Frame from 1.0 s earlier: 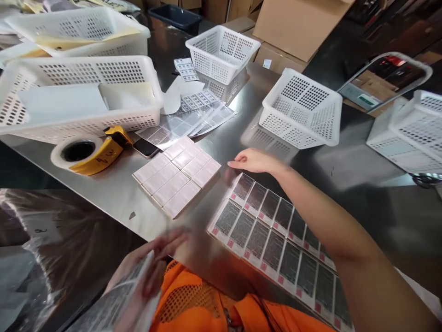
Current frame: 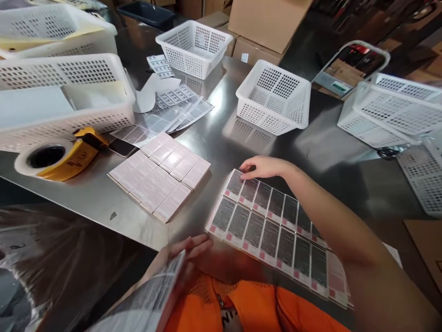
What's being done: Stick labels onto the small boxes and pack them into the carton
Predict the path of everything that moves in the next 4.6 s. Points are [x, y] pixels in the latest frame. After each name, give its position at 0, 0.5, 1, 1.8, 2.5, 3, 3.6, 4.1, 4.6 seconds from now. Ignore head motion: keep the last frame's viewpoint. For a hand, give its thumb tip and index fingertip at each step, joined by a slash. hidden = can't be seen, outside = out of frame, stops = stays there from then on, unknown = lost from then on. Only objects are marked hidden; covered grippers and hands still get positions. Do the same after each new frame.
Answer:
label backing sheet: [148, 302] [113, 320] [142, 323] outside outside outside outside outside [119, 313]
small pink box: [222, 217] [191, 215] [183, 211] stops
small pink box: [233, 185] [211, 185] [207, 180] stops
small pink box: [238, 224] [238, 224] [238, 224] [191, 222] [196, 220] [198, 223] [196, 221] [203, 219] [197, 220]
small pink box: [248, 192] [248, 192] [238, 189] [213, 191] [214, 190] [216, 192] [215, 186] [226, 191] [217, 189]
left hand: [189, 241]/[204, 240] [155, 245]/[171, 234] [183, 264]/[200, 262] [156, 264]/[174, 249] [155, 266]/[171, 242] unknown
right hand: [240, 178]/[240, 174] [208, 175]/[224, 175] [241, 191]/[232, 176] [214, 185]/[228, 185] [207, 218]/[220, 171] [207, 216]/[223, 172] [198, 223]/[202, 198] [220, 224]/[223, 170] [207, 219]/[211, 165]

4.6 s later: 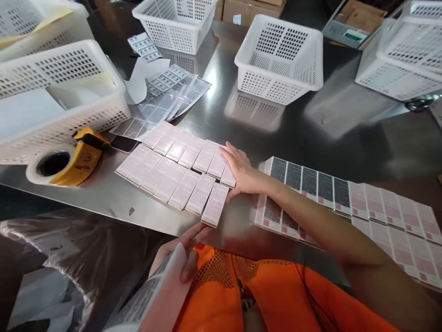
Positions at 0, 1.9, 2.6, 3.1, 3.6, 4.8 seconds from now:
label backing sheet: [157, 295] hidden [184, 314] hidden hidden [217, 155]
small pink box: [215, 205] [233, 207] stops
small pink box: [229, 172] [238, 167] [238, 167] [238, 167] hidden hidden
small pink box: [271, 213] [271, 213] [238, 210] [252, 215] stops
small pink box: [278, 171] [278, 171] [245, 173] [262, 181] [262, 181] hidden
small pink box: [289, 224] [289, 224] [289, 224] [289, 224] [289, 210] [244, 202]
small pink box: [293, 177] [293, 177] [293, 177] [293, 177] hidden [250, 170]
right hand: [225, 203]/[221, 148] [269, 163]/[258, 148] [250, 175]/[246, 159] [327, 236]/[336, 219] [285, 237]/[276, 226] [216, 226]/[227, 202]

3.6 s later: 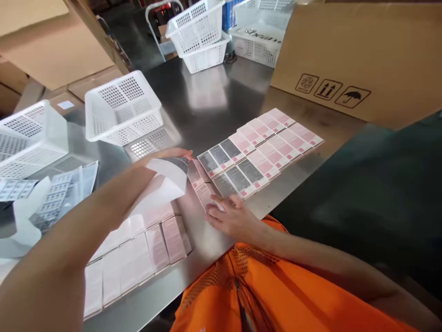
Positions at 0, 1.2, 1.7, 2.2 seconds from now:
label backing sheet: hidden [122, 221] [104, 233] hidden
small pink box: [207, 196] [183, 222] [178, 219] [188, 225]
right hand: [216, 219]/[209, 217] [171, 270]/[162, 242] [168, 267]/[158, 243] [245, 198]/[234, 199]

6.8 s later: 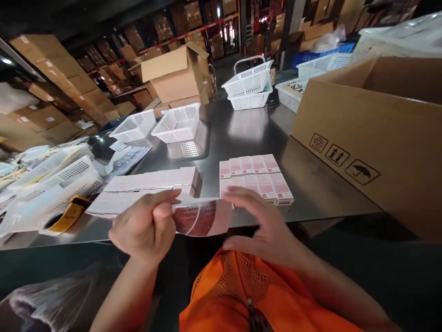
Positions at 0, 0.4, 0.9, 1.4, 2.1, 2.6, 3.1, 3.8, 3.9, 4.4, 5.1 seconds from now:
label backing sheet: hidden [180, 222] [195, 203] [188, 208] [190, 210] [192, 208] [193, 213] [216, 216] [216, 216] [216, 214] [217, 212]
right hand: [230, 240]/[227, 205] [193, 214]/[191, 211] [209, 190]/[203, 189] [201, 193]/[196, 193] [205, 198]/[197, 196] [204, 202]/[199, 202] unknown

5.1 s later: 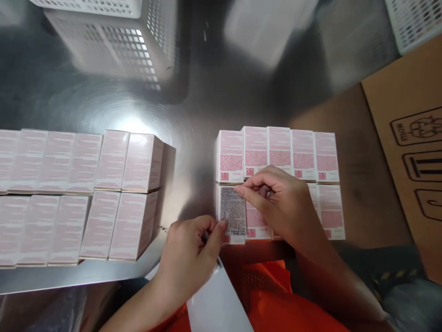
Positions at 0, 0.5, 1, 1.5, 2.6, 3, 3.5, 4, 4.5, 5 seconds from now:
label backing sheet: [215, 302] [217, 303] [216, 302] [219, 306] [241, 322] [225, 310] [215, 315] [213, 311] [209, 303] [217, 263]
left hand: [225, 221]/[219, 247] [224, 220]/[219, 246] [224, 220]/[220, 247] [225, 220]/[218, 247] [222, 222]/[204, 251] [216, 273]/[213, 243] [202, 279]/[207, 272] [201, 281]/[207, 282] [209, 281]/[203, 274] [173, 244]/[179, 234]
right hand: [240, 185]/[247, 193] [240, 185]/[246, 193] [240, 186]/[245, 194] [246, 184]/[256, 173] [240, 275]/[244, 235] [240, 280]/[236, 265] [238, 286]/[229, 305] [243, 287]/[233, 306] [235, 285]/[222, 301] outside

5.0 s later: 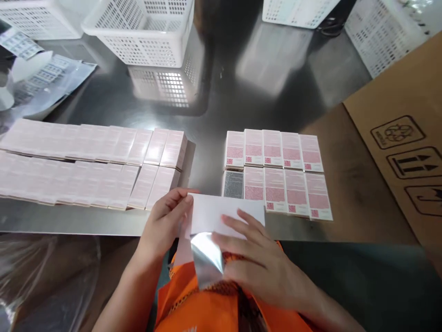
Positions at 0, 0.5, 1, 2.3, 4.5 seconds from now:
label backing sheet: [221, 215] [243, 280] [254, 262] [243, 249] hidden
silver label: [207, 258] [274, 182] [261, 186] [255, 187] hidden
left hand: [192, 195]/[195, 194] [238, 196]/[232, 216] [252, 195]/[245, 216] [244, 196]/[242, 213] unknown
right hand: [230, 266]/[230, 274] [275, 186]/[292, 171] [266, 172]/[272, 170] [261, 169]/[263, 173] unknown

